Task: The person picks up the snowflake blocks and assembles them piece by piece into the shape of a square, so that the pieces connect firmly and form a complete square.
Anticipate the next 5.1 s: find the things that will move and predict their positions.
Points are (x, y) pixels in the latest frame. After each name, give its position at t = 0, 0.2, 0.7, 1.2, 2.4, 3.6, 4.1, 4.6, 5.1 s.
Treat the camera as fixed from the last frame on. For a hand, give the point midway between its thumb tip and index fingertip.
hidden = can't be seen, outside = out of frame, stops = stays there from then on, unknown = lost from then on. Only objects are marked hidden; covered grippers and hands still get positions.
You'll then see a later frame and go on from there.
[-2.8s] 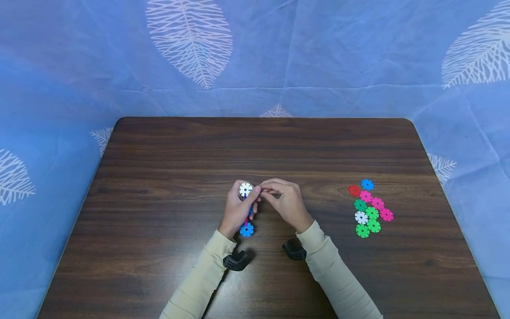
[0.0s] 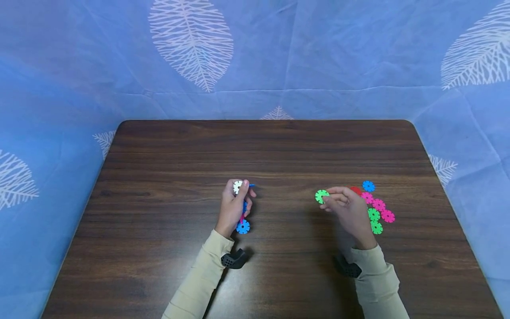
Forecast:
light green snowflake block: (322, 197) (307, 189) (279, 186) (267, 188) (265, 189) (260, 188) stops
left hand: (252, 183) (254, 183) (258, 185) stops
right hand: (332, 195) (316, 187) (288, 182) (277, 185) (274, 187) (355, 208) (390, 226) (388, 226) (395, 229)

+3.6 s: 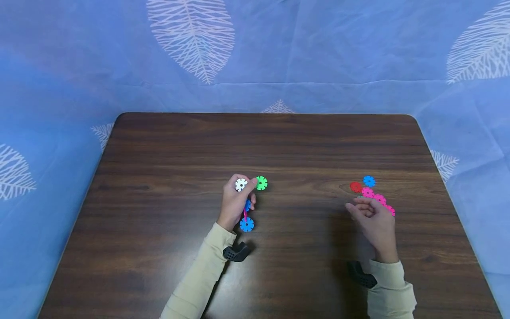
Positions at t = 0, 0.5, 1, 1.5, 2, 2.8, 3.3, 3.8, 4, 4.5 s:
light green snowflake block: (377, 223) (377, 223) (378, 221) (383, 225) (358, 206) (282, 185) (275, 183) stops
right hand: (356, 203) (390, 222) (388, 222) (395, 225) (368, 206) (290, 188) (281, 185) stops

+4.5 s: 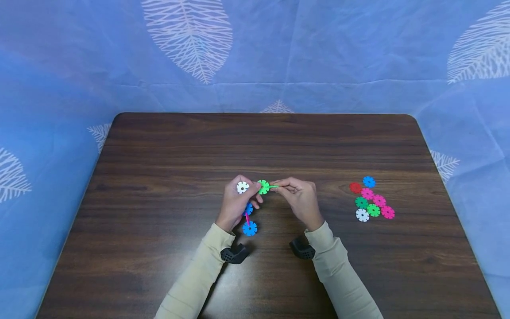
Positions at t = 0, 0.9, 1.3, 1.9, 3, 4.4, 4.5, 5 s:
white snowflake block: (362, 214) (362, 214) (362, 215) (363, 215) (366, 221) (289, 187) (286, 187) (279, 188)
right hand: (279, 187) (327, 190) (360, 202) (373, 217) (373, 222) (297, 185) (294, 184) (287, 185)

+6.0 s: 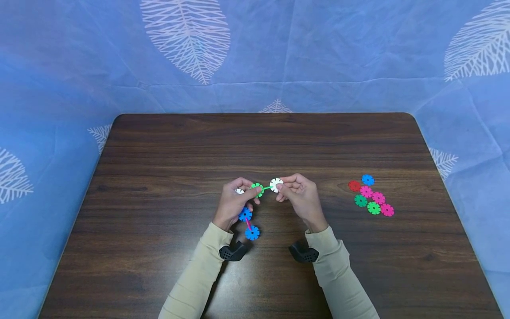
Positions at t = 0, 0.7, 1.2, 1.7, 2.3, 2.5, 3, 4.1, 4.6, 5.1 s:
blue snowflake block: hidden hidden (251, 195) (249, 201) (248, 208) (246, 210) (241, 209) (236, 208) (235, 208) (239, 211)
light green snowflake block: (257, 190) (257, 189) (259, 191) (258, 199) (254, 199) (252, 200) (245, 200) (239, 197) (237, 196) (241, 198)
light green snowflake block: (267, 188) (267, 186) (268, 186) (265, 192) (258, 189) (254, 189) (246, 190) (236, 187) (235, 187) (240, 188)
white snowflake block: (277, 185) (275, 183) (275, 181) (270, 185) (260, 180) (256, 180) (248, 180) (237, 177) (236, 176) (242, 179)
pink snowflake block: (387, 209) (387, 209) (387, 209) (387, 209) (387, 209) (387, 209) (387, 209) (389, 209) (400, 214) (362, 188)
left hand: (265, 189) (266, 188) (264, 185) (274, 191) (266, 188) (265, 187) (254, 183) (245, 181) stops
right hand: (284, 184) (283, 181) (283, 180) (278, 182) (303, 180) (329, 182) (401, 200) (397, 211) (412, 212) (372, 187)

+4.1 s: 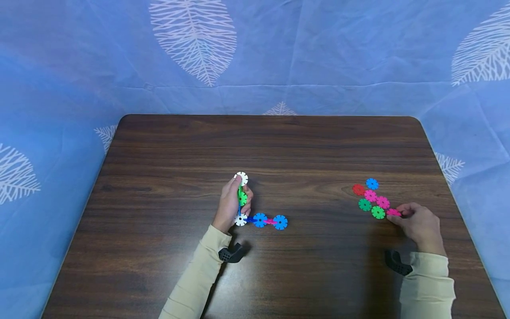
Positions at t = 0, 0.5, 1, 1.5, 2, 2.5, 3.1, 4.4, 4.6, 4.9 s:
light green snowflake block: (243, 198) (241, 198) (245, 200) (246, 199) (248, 202) (250, 204) (253, 206) (242, 201) stops
light green snowflake block: (241, 189) (239, 189) (244, 190) (245, 190) (248, 191) (250, 194) hidden hidden hidden hidden
white snowflake block: (241, 179) (240, 178) (246, 180) (247, 180) (250, 181) (253, 184) (253, 185) (239, 181) stops
pink snowflake block: (394, 214) (404, 219) (367, 192) (309, 179) (271, 184) (264, 186) (264, 187) (251, 183) stops
left hand: (249, 183) (247, 182) (251, 183) (251, 182) (255, 182) stops
right hand: (402, 215) (416, 217) (377, 191) (319, 179) (280, 186) (271, 189) (270, 189) (329, 192) (356, 194) (392, 201)

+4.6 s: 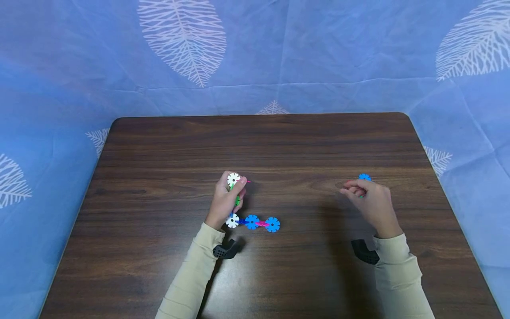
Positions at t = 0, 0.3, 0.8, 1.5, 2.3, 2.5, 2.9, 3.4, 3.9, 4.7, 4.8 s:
pink snowflake block: (374, 196) (374, 196) (375, 195) (380, 197) (332, 177) (308, 176) (274, 178) (258, 180) (253, 181) stops
right hand: (348, 190) (383, 195) (387, 197) (388, 197) (343, 174) (318, 174) (286, 177) (267, 177) (264, 179) stops

